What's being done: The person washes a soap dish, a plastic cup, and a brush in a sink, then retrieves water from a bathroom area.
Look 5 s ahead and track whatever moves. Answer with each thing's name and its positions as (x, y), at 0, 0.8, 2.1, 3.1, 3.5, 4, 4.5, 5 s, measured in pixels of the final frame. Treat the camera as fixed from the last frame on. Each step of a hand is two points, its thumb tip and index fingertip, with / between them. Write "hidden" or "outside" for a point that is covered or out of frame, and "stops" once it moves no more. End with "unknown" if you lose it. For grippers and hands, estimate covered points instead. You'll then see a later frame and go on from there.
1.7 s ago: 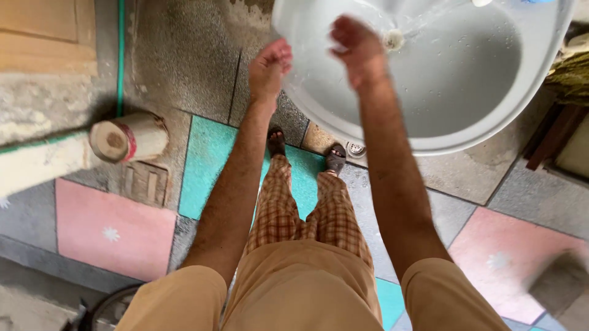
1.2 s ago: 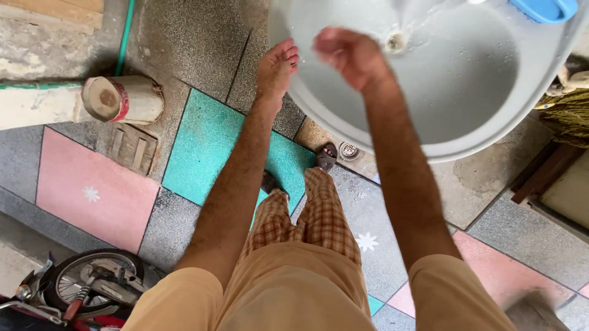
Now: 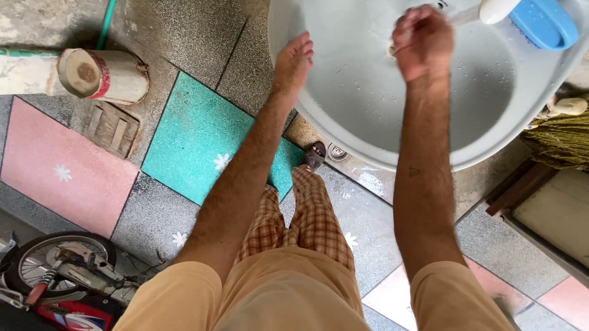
blue scrub brush: (543, 22) (543, 22) outside outside outside outside outside outside
left hand: (310, 52)/(308, 34) (334, 88)/(338, 68) (443, 26)/(443, 36) (434, 10)/(439, 21) (425, 17)/(406, 43) (408, 10)/(415, 13) outside outside
right hand: (428, 9)/(421, 14) (366, 90)/(366, 99) (493, 13)/outside (409, 26)/(447, 18) (422, 16)/(455, 11) (431, 2)/(448, 14) (443, 9)/(456, 33) (418, 14)/(454, 29)

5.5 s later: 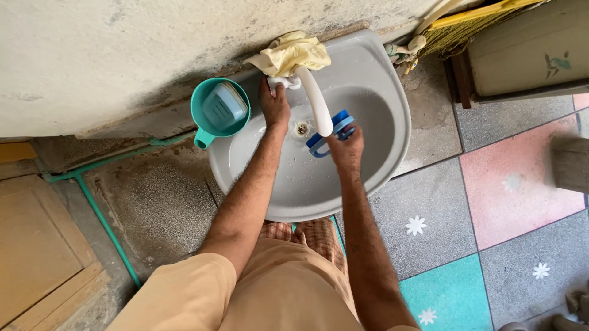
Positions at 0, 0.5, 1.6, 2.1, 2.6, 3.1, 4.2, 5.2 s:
blue scrub brush: (330, 133) (354, 125) (355, 147) (356, 145) (411, 171) (536, 249) outside outside
left hand: (281, 83)/(272, 72) (293, 126)/(289, 119) (338, 153)/(343, 141) (337, 151)/(332, 135) (396, 173)/(401, 156) (528, 261)/(532, 230) outside outside
right hand: (322, 133)/(346, 126) (342, 135)/(364, 124) (343, 154)/(352, 144) (346, 163)/(369, 148) (414, 180)/(406, 173) (536, 259)/(546, 243) outside outside

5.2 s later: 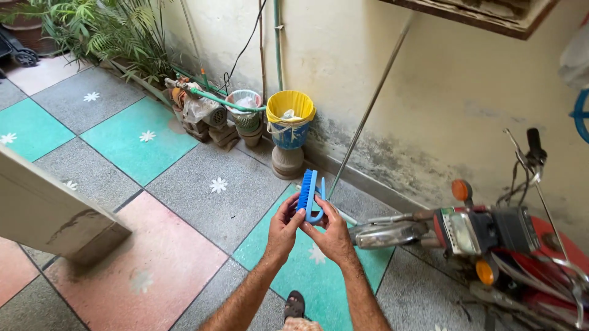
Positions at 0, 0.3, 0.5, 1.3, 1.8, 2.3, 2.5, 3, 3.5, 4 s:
blue scrub brush: (311, 195) (323, 145) (336, 111) outside outside outside outside outside hidden hidden
left hand: (302, 210)/(300, 193) (316, 160)/(312, 145) (328, 127)/(324, 111) outside outside (351, 5)/outside (344, 19)/(347, 3) (299, 80)/(301, 84) (244, 113)/(249, 122) (122, 204)/(133, 208)
right hand: (301, 223)/(314, 195) (317, 170)/(327, 150) (329, 137)/(338, 119) outside outside outside (356, 10)/(359, 5) (303, 77)/(304, 75) (250, 111)/(245, 110) (135, 200)/(118, 199)

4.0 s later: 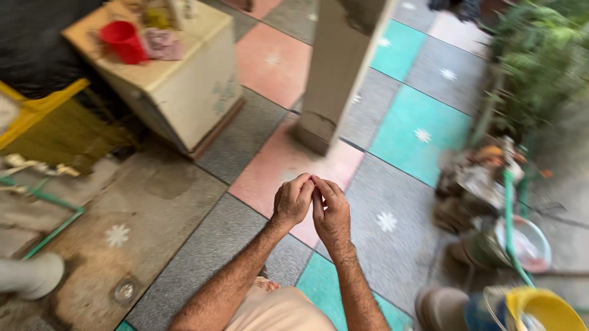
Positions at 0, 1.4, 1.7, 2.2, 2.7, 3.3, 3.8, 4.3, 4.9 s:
red plastic mug: (123, 42) (123, 42) (123, 42) (116, 44) outside outside outside outside outside
left hand: (309, 180)/(310, 187) (128, 47)/(125, 45) (135, 47)/(123, 34) (122, 45)/(118, 43) outside outside outside unknown
right hand: (315, 191)/(312, 176) (128, 46)/(116, 32) (139, 51)/(133, 33) (124, 47)/(118, 31) outside outside outside outside outside

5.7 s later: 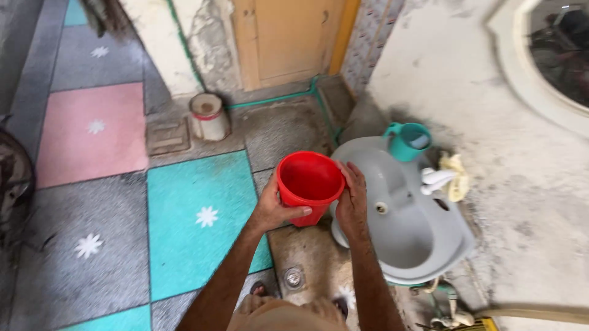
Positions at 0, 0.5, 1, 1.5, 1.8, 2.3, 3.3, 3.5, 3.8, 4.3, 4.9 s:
red plastic mug: (309, 186) (245, 141) (252, 71) (281, 29) outside outside outside outside outside outside outside
white printed plastic door with yellow trim: (370, 41) (370, 41) (370, 41) (370, 41) (370, 41) (370, 41) (413, 11) (416, 7) outside (426, 10) (426, 10)
left hand: (311, 209)/(296, 161) (250, 172)/(221, 125) (255, 97)/(239, 55) (278, 41)/(274, 14) outside outside outside outside outside outside outside
right hand: (346, 183)/(340, 163) (277, 143)/(265, 129) (276, 83)/(268, 74) (306, 45)/(310, 26) (318, 12)/outside outside outside outside outside outside outside

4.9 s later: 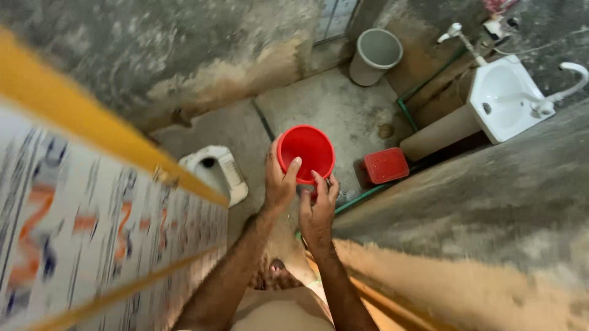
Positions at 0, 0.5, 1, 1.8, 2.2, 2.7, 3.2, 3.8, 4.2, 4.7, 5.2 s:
red plastic mug: (306, 154) (337, 95) (368, 55) (412, 18) (418, 10) (410, 20) (394, 40) (379, 57) (377, 58) (385, 71) (390, 102)
grey plastic bucket: (375, 56) (375, 56) (375, 56) (375, 56) (375, 56) (375, 56) (375, 56) (375, 56) (375, 56) (384, 63) (401, 81)
left hand: (297, 157)/(283, 135) (327, 97)/(319, 79) (357, 59)/(352, 48) (397, 34)/(391, 17) (403, 19)/(402, 6) (402, 21)/(400, 9) (388, 39)/(383, 33) (373, 57)/(372, 51) (370, 58)/(366, 54) (368, 62)/(367, 56) (379, 78)/(381, 71)
right hand: (306, 190)/(314, 171) (333, 112)/(341, 108) (366, 65)/(375, 62) (410, 24)/(421, 21) (421, 15)/(429, 18) (412, 31)/(416, 32) (396, 50)/(399, 51) (380, 66)/(384, 67) (380, 66)/(385, 66) (388, 78)/(392, 78) (391, 107)/(394, 111)

